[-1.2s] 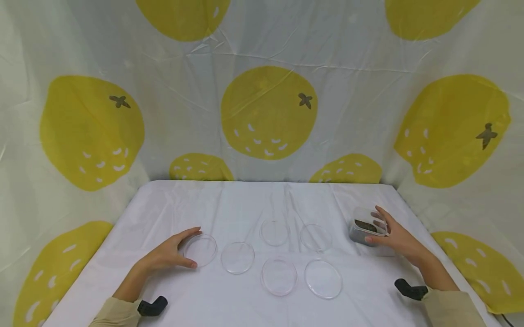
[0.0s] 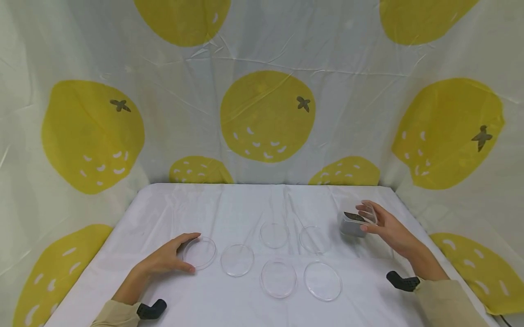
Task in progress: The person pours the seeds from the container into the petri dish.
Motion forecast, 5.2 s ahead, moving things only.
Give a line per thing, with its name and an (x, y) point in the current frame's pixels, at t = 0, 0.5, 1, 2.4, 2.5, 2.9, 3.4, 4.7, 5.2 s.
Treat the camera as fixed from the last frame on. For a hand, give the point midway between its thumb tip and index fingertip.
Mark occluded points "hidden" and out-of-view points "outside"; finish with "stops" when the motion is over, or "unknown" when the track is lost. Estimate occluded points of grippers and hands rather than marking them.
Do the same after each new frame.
clear plastic seed container: (356, 221) (331, 209) (304, 210) (237, 211) (233, 212) (222, 216) (213, 222) (205, 228) (204, 229)
right hand: (367, 215) (340, 206) (312, 206) (244, 209) (241, 210) (230, 215) (221, 219) (212, 227) (211, 227)

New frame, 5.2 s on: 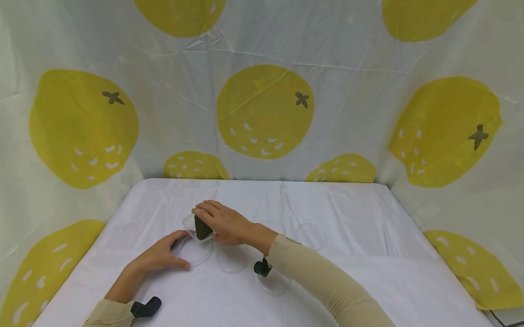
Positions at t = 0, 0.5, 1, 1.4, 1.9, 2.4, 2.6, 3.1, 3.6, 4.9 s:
clear plastic seed container: (200, 226) (199, 225) (198, 225) (198, 225) (199, 225) (199, 225) (199, 225) (199, 223) (200, 217) (204, 214)

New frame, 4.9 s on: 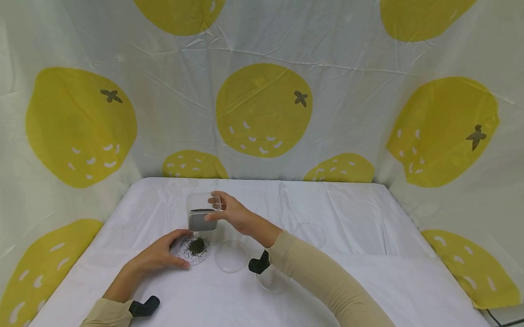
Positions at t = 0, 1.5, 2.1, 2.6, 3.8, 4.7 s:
clear plastic seed container: (203, 213) (240, 200) (266, 198) (290, 198) (350, 212) (363, 231)
right hand: (213, 204) (250, 193) (275, 192) (300, 192) (361, 207) (376, 226)

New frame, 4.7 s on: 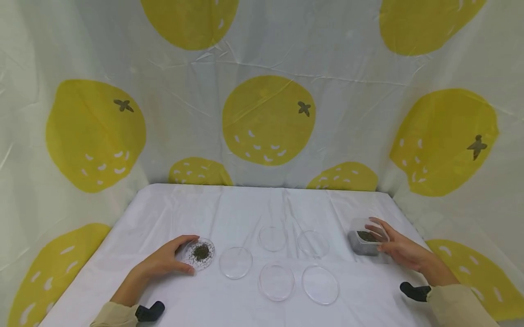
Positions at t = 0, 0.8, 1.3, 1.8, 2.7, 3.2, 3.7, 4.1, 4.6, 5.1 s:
clear petri dish lid: (236, 263) (236, 263) (236, 263) (236, 263) (236, 263) (236, 263) (236, 263) (235, 261) (234, 258) (228, 250)
right hand: (379, 233) (377, 215) (348, 202) unknown

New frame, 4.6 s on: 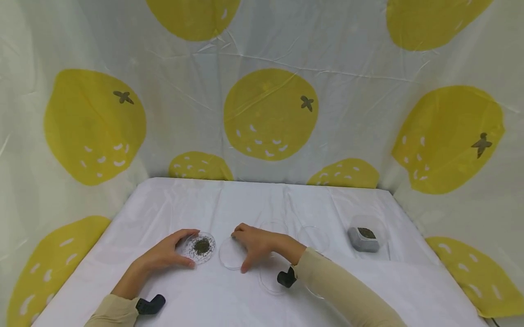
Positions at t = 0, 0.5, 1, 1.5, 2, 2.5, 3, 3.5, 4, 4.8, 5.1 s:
clear petri dish lid: (235, 253) (229, 245) (227, 242) (226, 239) (220, 237) (208, 241) (201, 245) (197, 246) (198, 246) (198, 247) (201, 249)
right hand: (240, 254) (236, 248) (230, 240) (227, 235) (221, 234) (215, 238) (209, 246) (207, 246) (208, 247) (211, 245) (219, 237)

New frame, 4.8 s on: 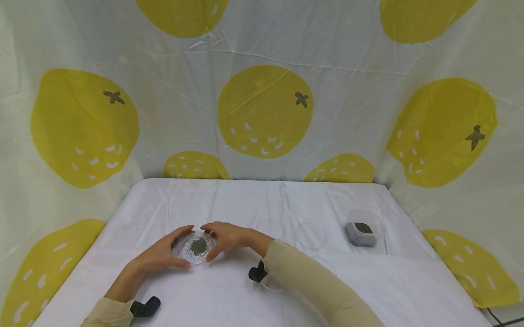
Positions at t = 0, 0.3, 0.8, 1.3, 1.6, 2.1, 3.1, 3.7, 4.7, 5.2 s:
left hand: (197, 246) (196, 241) (201, 223) (211, 216) (225, 211) unknown
right hand: (208, 245) (216, 237) (231, 222) (252, 211) (266, 205) (294, 202) (356, 207) (380, 210) (379, 225) (377, 221)

